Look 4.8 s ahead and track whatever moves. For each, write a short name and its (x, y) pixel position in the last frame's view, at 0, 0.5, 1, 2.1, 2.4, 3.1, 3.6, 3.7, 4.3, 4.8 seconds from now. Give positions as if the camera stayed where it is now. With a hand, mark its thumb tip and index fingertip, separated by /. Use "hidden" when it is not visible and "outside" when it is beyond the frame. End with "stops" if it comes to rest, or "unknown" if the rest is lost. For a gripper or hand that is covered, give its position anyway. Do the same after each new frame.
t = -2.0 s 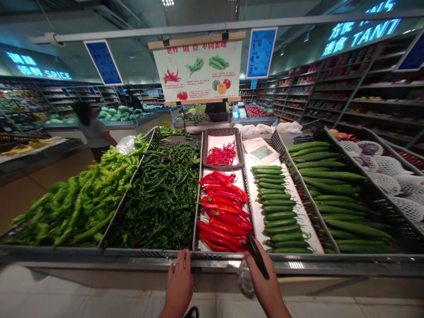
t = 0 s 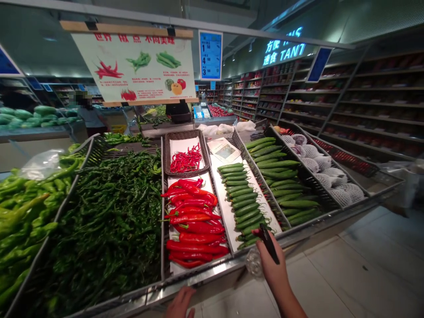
clear spray bottle with black trigger head: (259, 254) (257, 250) (272, 244) (304, 275) (306, 269) (303, 236) (300, 238) (300, 241) (301, 266) (305, 240)
right hand: (258, 239)/(253, 231) (255, 233)/(252, 230) (268, 229)/(262, 226) (296, 267)/(288, 264) (298, 261)/(289, 253) (298, 225)/(289, 221) (292, 229)/(282, 223) (292, 232)/(284, 229) (293, 256)/(281, 248) (298, 229)/(289, 227)

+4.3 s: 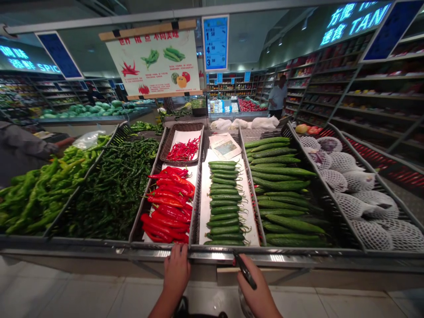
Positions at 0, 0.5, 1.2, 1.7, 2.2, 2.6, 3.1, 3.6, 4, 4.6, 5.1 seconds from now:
clear spray bottle with black trigger head: (244, 284) (256, 260) (245, 231) (253, 247) (293, 288) (342, 289) (358, 295) (369, 289) (357, 271) (358, 247) (351, 239)
left hand: (182, 260)/(186, 245) (183, 261)/(186, 245) (183, 261)/(187, 245) (179, 265)/(186, 246) (209, 276)/(221, 261) (241, 265)/(248, 247) (250, 268)/(249, 247) stops
right hand: (239, 270)/(235, 257) (252, 245)/(246, 239) (242, 219)/(237, 215) (250, 231)/(247, 225) (290, 269)/(287, 259) (335, 271)/(326, 261) (347, 278)/(336, 272) (357, 267)/(342, 260) (348, 258)/(334, 248) (355, 235)/(340, 225) (348, 226)/(336, 218)

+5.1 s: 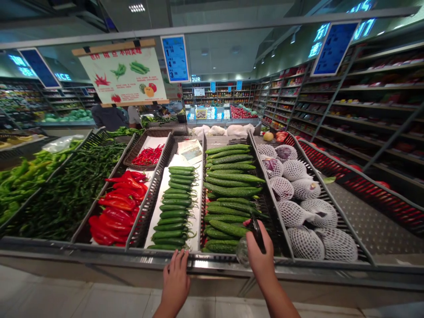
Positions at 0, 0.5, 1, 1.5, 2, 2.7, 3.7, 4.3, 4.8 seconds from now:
clear spray bottle with black trigger head: (248, 245) (243, 242) (246, 235) (247, 231) (251, 232) (249, 244) (256, 295) (265, 291) (252, 301)
right hand: (248, 232)/(244, 224) (243, 230)/(239, 221) (245, 222)/(240, 216) (245, 219)/(241, 212) (251, 219)/(248, 212) (248, 229)/(243, 223) (250, 276)/(246, 267) (262, 270)/(258, 263) (247, 283)/(243, 278)

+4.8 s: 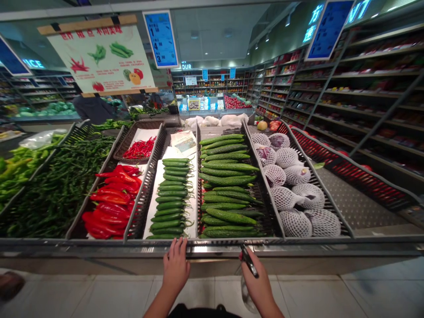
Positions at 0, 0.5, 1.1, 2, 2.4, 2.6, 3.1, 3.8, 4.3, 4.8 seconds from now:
clear spray bottle with black trigger head: (247, 276) (240, 276) (246, 234) (239, 203) (239, 201) (236, 202) (235, 217) (237, 252) (238, 260) (244, 263)
right hand: (243, 262)/(239, 258) (236, 262)/(230, 258) (244, 221)/(240, 216) (239, 189)/(235, 187) (236, 188)/(232, 187) (233, 189)/(230, 188) (232, 205)/(228, 204) (234, 237)/(230, 234) (235, 244)/(230, 241) (240, 244)/(236, 244)

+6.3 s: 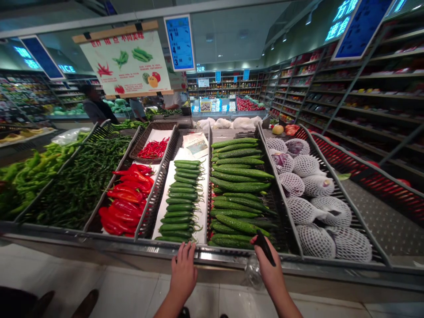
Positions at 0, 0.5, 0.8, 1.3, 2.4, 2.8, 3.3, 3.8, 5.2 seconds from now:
clear spray bottle with black trigger head: (257, 263) (244, 278) (248, 275) (238, 270) (238, 273) (239, 277) (243, 272) (243, 264) (244, 275)
left hand: (191, 268)/(194, 244) (192, 267)/(194, 245) (191, 269)/(194, 244) (186, 274)/(195, 244) (189, 268)/(196, 241) (199, 260)/(208, 239) (197, 260)/(207, 239) (196, 266)/(206, 242) (199, 267)/(206, 243)
right hand: (255, 244)/(251, 243) (239, 254)/(236, 256) (243, 252)/(240, 252) (237, 248)/(237, 245) (236, 251)/(233, 249) (239, 255)/(237, 249) (243, 251)/(241, 245) (242, 244)/(240, 242) (243, 253)/(239, 251)

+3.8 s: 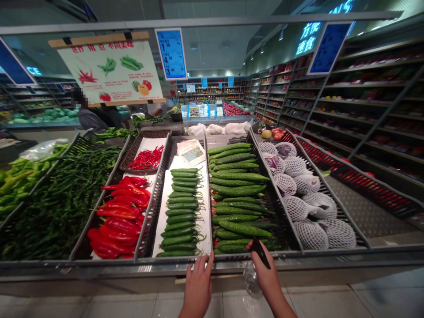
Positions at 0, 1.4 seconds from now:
clear spray bottle with black trigger head: (254, 269) (256, 280)
right hand: (251, 249)/(248, 247) (252, 257)/(248, 256)

